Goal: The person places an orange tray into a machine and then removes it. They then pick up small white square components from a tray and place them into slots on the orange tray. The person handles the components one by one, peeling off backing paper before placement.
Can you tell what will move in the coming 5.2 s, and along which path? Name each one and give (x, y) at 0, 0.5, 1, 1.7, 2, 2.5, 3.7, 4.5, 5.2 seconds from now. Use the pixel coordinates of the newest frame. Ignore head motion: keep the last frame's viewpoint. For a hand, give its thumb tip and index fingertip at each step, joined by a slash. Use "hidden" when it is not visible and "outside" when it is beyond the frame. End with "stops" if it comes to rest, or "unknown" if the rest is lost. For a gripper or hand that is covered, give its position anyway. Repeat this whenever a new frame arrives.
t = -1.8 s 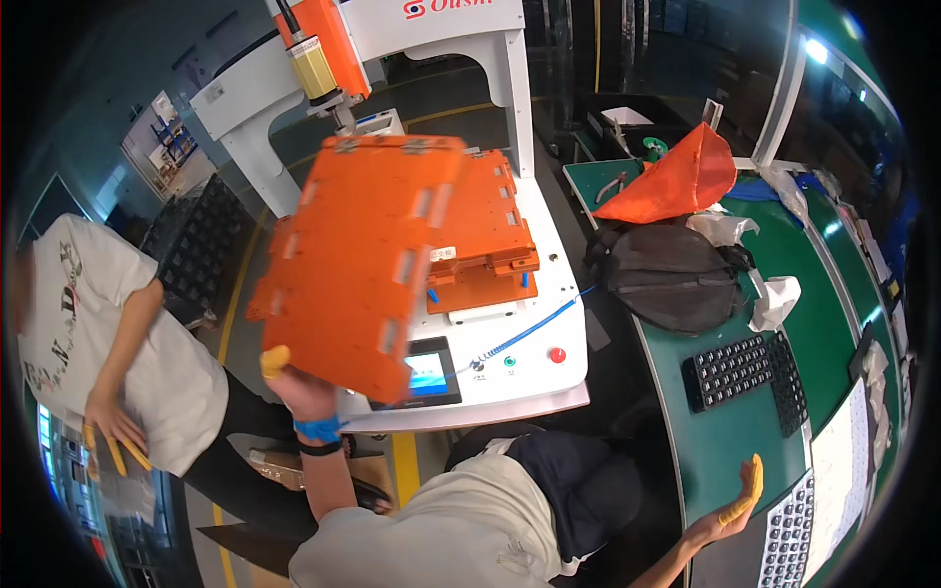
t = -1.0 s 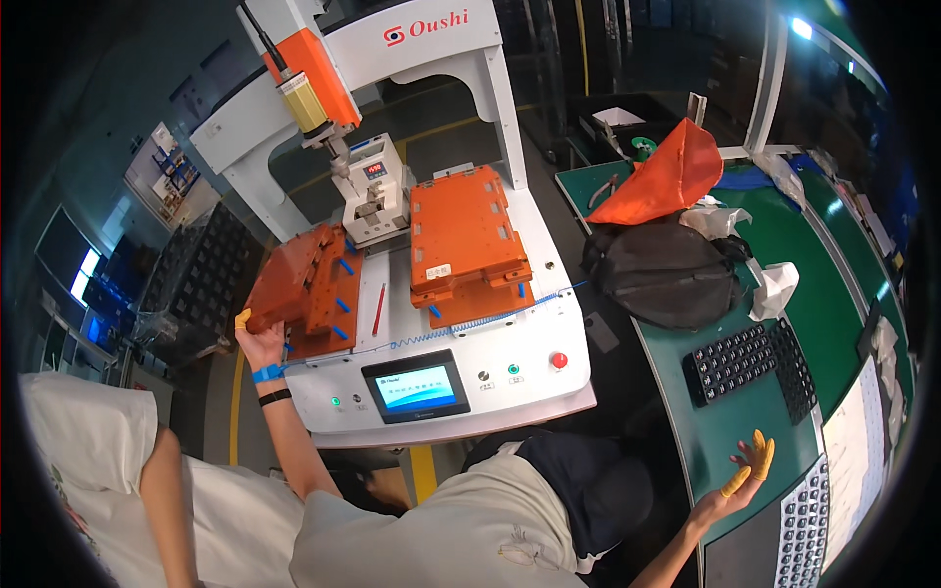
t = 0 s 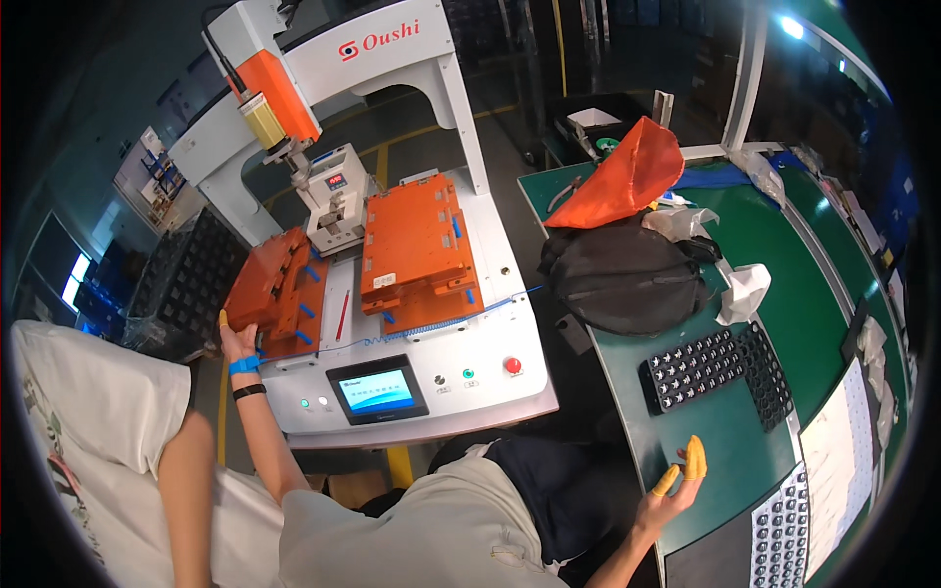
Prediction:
orange hinged tray with white label: (412, 243) (412, 243) (412, 243) (412, 243) (412, 243) (412, 243) (401, 229) (463, 247) (696, 493)
left hand: (221, 314)/(231, 312) (237, 312)/(236, 310) (245, 309)/(248, 305) (309, 408)/(298, 409) (327, 408)/(314, 407) (322, 386)/(317, 380) (394, 264)/(406, 267) (412, 302)/(424, 266) (631, 509)/(660, 484)
right hand: (674, 464)/(691, 444) (660, 463)/(672, 444) (657, 460)/(666, 442) (660, 456)/(666, 439) (661, 456)/(669, 441) (657, 458)/(663, 444) (657, 458)/(667, 445) (663, 452)/(673, 438) (666, 539)/(689, 517)

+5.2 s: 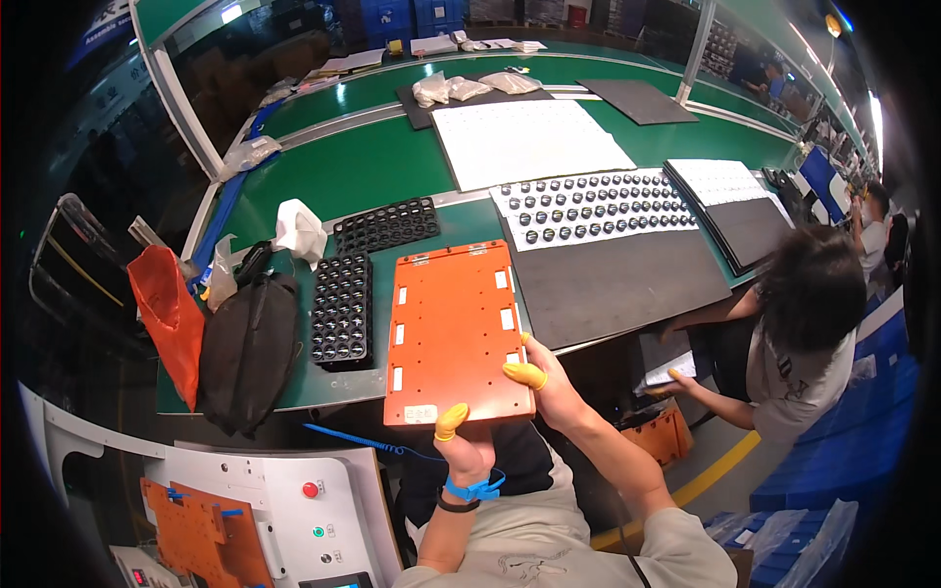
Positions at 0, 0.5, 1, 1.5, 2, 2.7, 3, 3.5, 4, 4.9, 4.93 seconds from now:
orange hinged tray with white label: (454, 332) (465, 312) (455, 304) (459, 302) (446, 304) (462, 303) stops
white square component with black lens: hidden hidden hidden hidden (481, 258) (481, 258) (483, 258) (489, 253) (623, 227) (664, 269) (667, 267)
white square component with black lens: hidden hidden hidden hidden (503, 290) (503, 290) (503, 290) (498, 286) (539, 284) (606, 281) (606, 281)
left hand: (460, 404)/(448, 365) (441, 390)/(419, 370) (444, 382)/(408, 368) (457, 384)/(419, 370) (451, 383)/(416, 371) (452, 380)/(420, 368) (449, 381)/(421, 367) (443, 380)/(412, 369) (437, 385)/(410, 368) stops
right hand: (505, 364)/(492, 332) (532, 314)/(511, 316) (490, 372)/(497, 304) (501, 353)/(480, 323) (478, 207)/(519, 125) (492, 203)/(509, 197) (498, 258)/(519, 261) (496, 249)/(511, 263) (625, 233)/(640, 241) (668, 275)/(674, 267) (673, 272)/(677, 263)

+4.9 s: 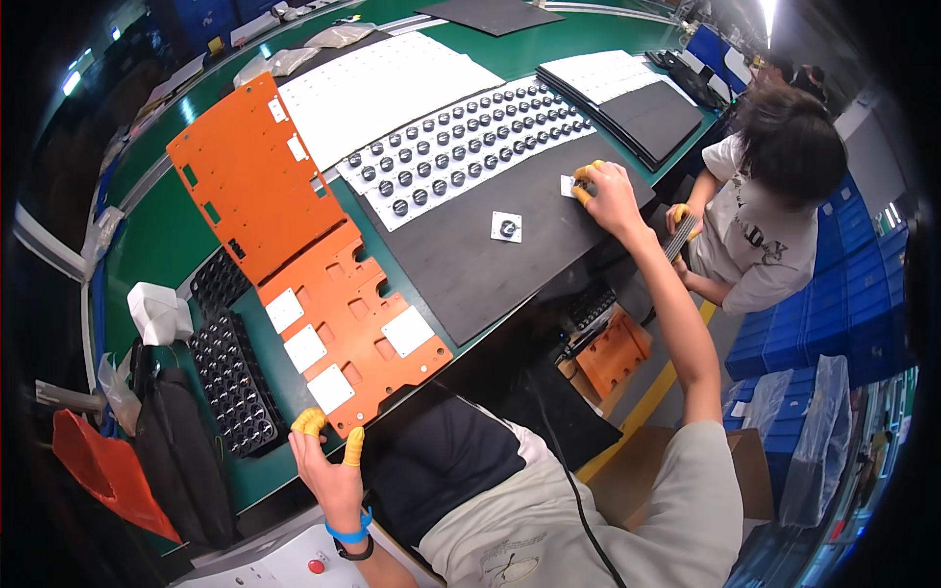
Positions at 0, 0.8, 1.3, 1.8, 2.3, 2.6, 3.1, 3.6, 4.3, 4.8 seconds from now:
white square component with black lens: (575, 188) (604, 138) stops
white square component with black lens: (507, 228) (507, 228) (507, 228) (541, 193) (574, 182) (595, 149) (595, 146) (596, 146) (590, 140) (590, 140)
left hand: (363, 426)/(324, 416) (362, 436)/(320, 424) (364, 436)/(320, 423) (362, 436)/(320, 422) (362, 435)/(319, 422) (362, 433)/(320, 422) (365, 433)/(321, 424) (366, 434)/(322, 424) (350, 423)/(323, 420) (318, 388)/(316, 402)
right hand: (581, 188)/(583, 177) (606, 140)/(605, 127) (573, 149)/(580, 135) (555, 198)/(549, 185) (577, 181)/(582, 168) (592, 151)/(603, 144) (588, 146)/(610, 130) (591, 149)/(610, 133) (504, 219)/(516, 208) (410, 325)/(433, 323)

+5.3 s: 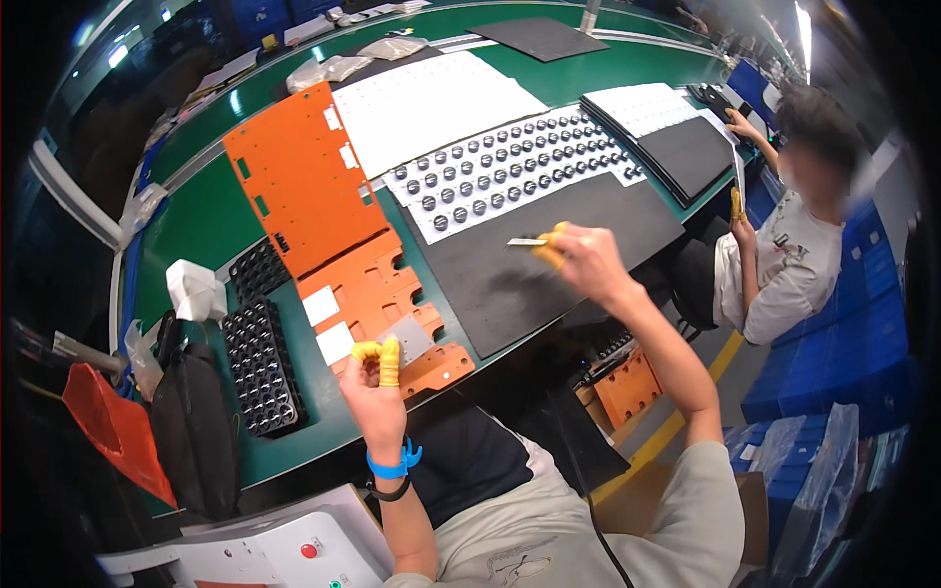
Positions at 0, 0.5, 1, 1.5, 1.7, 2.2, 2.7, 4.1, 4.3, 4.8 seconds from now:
white square component with black lens: (526, 243) (623, 216) (622, 183) (621, 175) stops
white square component with black lens: (404, 341) (409, 348) (410, 346) (415, 345) (416, 335) (451, 308) (603, 193) (610, 182) (609, 180) (603, 178)
left hand: (395, 344)/(391, 354) (394, 353)/(389, 362) (393, 353)/(388, 364) (399, 353)/(392, 364) (397, 346)/(397, 352) (393, 352)/(427, 336) (375, 350)/(374, 347) (320, 327)/(305, 320) (311, 319)/(303, 322) (301, 311)/(305, 316)
right hand: (542, 253)/(547, 246) (634, 217)/(636, 210) (620, 184)/(632, 175) (615, 178)/(627, 164) (551, 215)/(560, 188) (477, 314)/(477, 287) (609, 200)/(608, 182) (613, 179)/(622, 167) (615, 178)/(622, 167) (605, 179)/(606, 165)

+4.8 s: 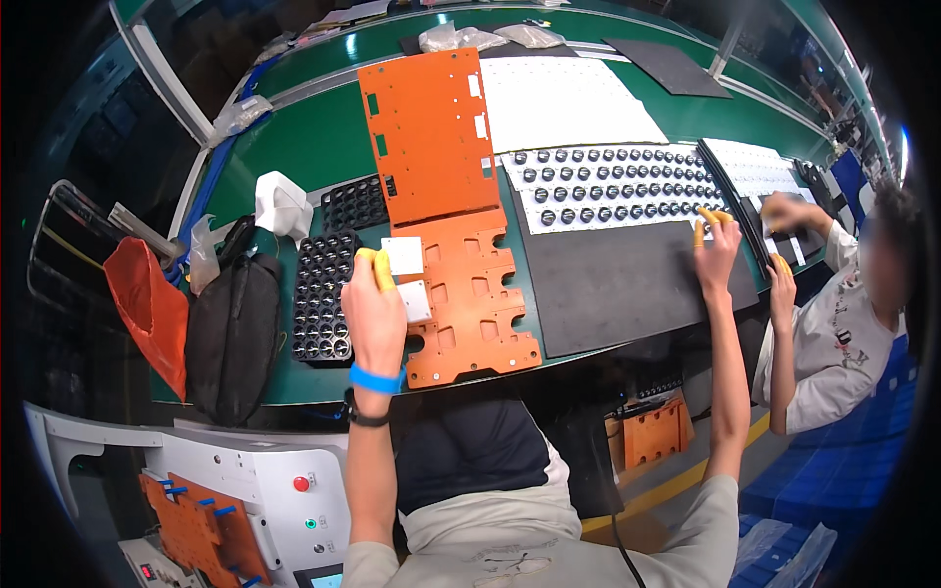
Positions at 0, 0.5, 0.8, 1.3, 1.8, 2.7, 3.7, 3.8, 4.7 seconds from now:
white square component with black lens: (412, 303) (552, 416) (526, 387) (490, 364) (490, 365) (539, 361) (682, 236) (682, 235) hidden
white square component with black lens: (401, 256) (572, 344) (672, 248) (693, 238) (694, 232) (695, 224) hidden hidden hidden
left hand: (388, 258)/(389, 264) (550, 338)/(573, 343) (517, 318)/(524, 294) (472, 299)/(485, 283) (475, 300)/(488, 282) (530, 285)/(565, 276) unknown
right hand: (701, 224)/(706, 212) (567, 362)/(581, 322) (671, 261)/(682, 244) (692, 240)/(702, 228) (692, 234)/(702, 224) (550, 367)/(566, 334) (683, 236)/(689, 228) (681, 232)/(688, 222) (606, 100)/(619, 93)

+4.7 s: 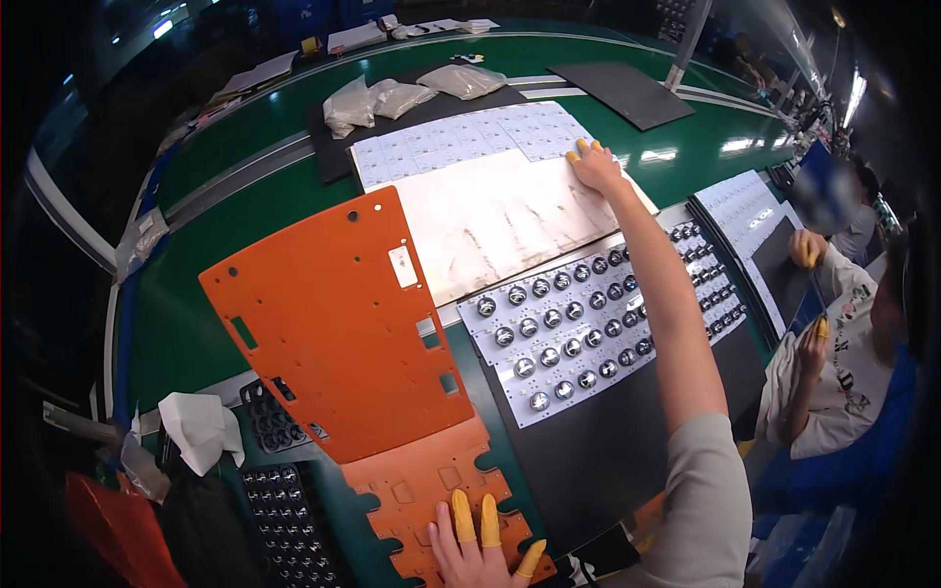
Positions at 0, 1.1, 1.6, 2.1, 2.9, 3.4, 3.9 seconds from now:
strip of flat white square boards: (551, 150) (542, 165) (516, 192) (529, 211) (536, 211) (546, 195) (528, 191)
left hand: (539, 542)/(490, 499) (536, 532)/(482, 492) (535, 527)/(480, 491) (534, 522)/(484, 487) unknown
right hand: (567, 152)/(580, 138) (582, 190)/(578, 179) (537, 222)/(523, 201) (530, 228)/(535, 205) (548, 221)/(549, 221) (549, 195)/(552, 188) (544, 201)/(547, 199)

